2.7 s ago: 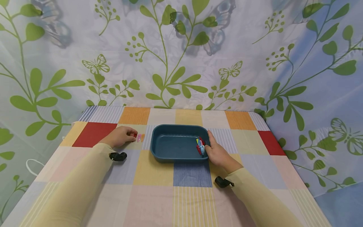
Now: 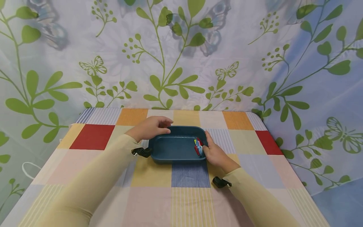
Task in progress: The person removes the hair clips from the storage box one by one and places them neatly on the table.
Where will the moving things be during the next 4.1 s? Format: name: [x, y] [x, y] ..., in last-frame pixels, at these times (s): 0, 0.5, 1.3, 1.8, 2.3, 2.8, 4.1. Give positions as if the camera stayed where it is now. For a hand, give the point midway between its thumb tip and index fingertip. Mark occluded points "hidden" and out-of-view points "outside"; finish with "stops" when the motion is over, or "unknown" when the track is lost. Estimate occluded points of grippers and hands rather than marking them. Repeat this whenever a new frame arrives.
red snap hair clip: [197, 151] [197, 151] [197, 151] [197, 151] [197, 151] [196, 148] [195, 143]
left hand: [174, 127] [188, 131] [198, 138] [201, 146] [200, 151] [199, 151] [198, 144]

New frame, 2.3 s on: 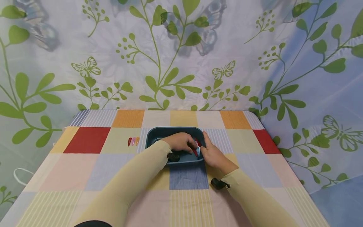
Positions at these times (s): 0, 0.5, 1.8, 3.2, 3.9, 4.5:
red snap hair clip: [195, 152] [193, 149] [192, 144] [193, 142] [193, 143] [192, 139]
left hand: [197, 152] [196, 152] [195, 145] [196, 143] stops

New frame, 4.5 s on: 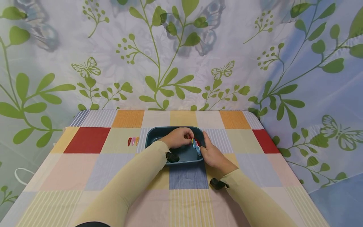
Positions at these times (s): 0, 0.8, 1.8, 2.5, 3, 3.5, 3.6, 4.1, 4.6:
red snap hair clip: [191, 139] [183, 122] [124, 133] [125, 138] [125, 139] stops
left hand: [195, 141] [186, 123] [128, 134] [128, 139] stops

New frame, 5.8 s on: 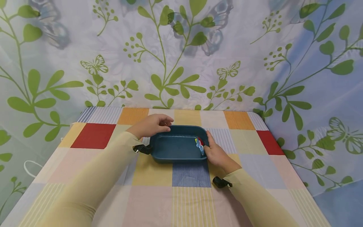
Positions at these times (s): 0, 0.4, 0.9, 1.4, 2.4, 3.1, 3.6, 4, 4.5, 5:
light blue snap hair clip: [199, 144] [199, 144] [199, 144] [199, 144] [200, 146] [200, 146] [199, 146] [199, 143] [199, 138] [197, 131]
left hand: [174, 126] [190, 133] [199, 139] [202, 145] [201, 144] [200, 145] [199, 145] [199, 145] [201, 139] [200, 132]

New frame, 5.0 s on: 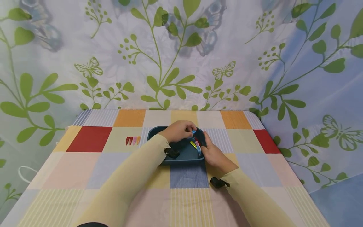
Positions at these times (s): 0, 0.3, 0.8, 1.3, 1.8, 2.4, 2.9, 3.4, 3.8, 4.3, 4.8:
light blue snap hair clip: [193, 132] [189, 127] [163, 119] [132, 125] [119, 133] [121, 136] [122, 137] stops
left hand: [197, 133] [192, 128] [167, 121] [136, 126] [122, 135] [124, 137] [125, 137] [126, 139] stops

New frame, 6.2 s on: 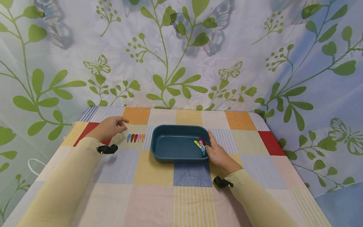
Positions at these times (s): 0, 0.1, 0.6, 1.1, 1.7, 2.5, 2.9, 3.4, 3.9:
left hand: [130, 126] [132, 122] [152, 119] [169, 124] [178, 128] [183, 133] [186, 134] [191, 136] [197, 137]

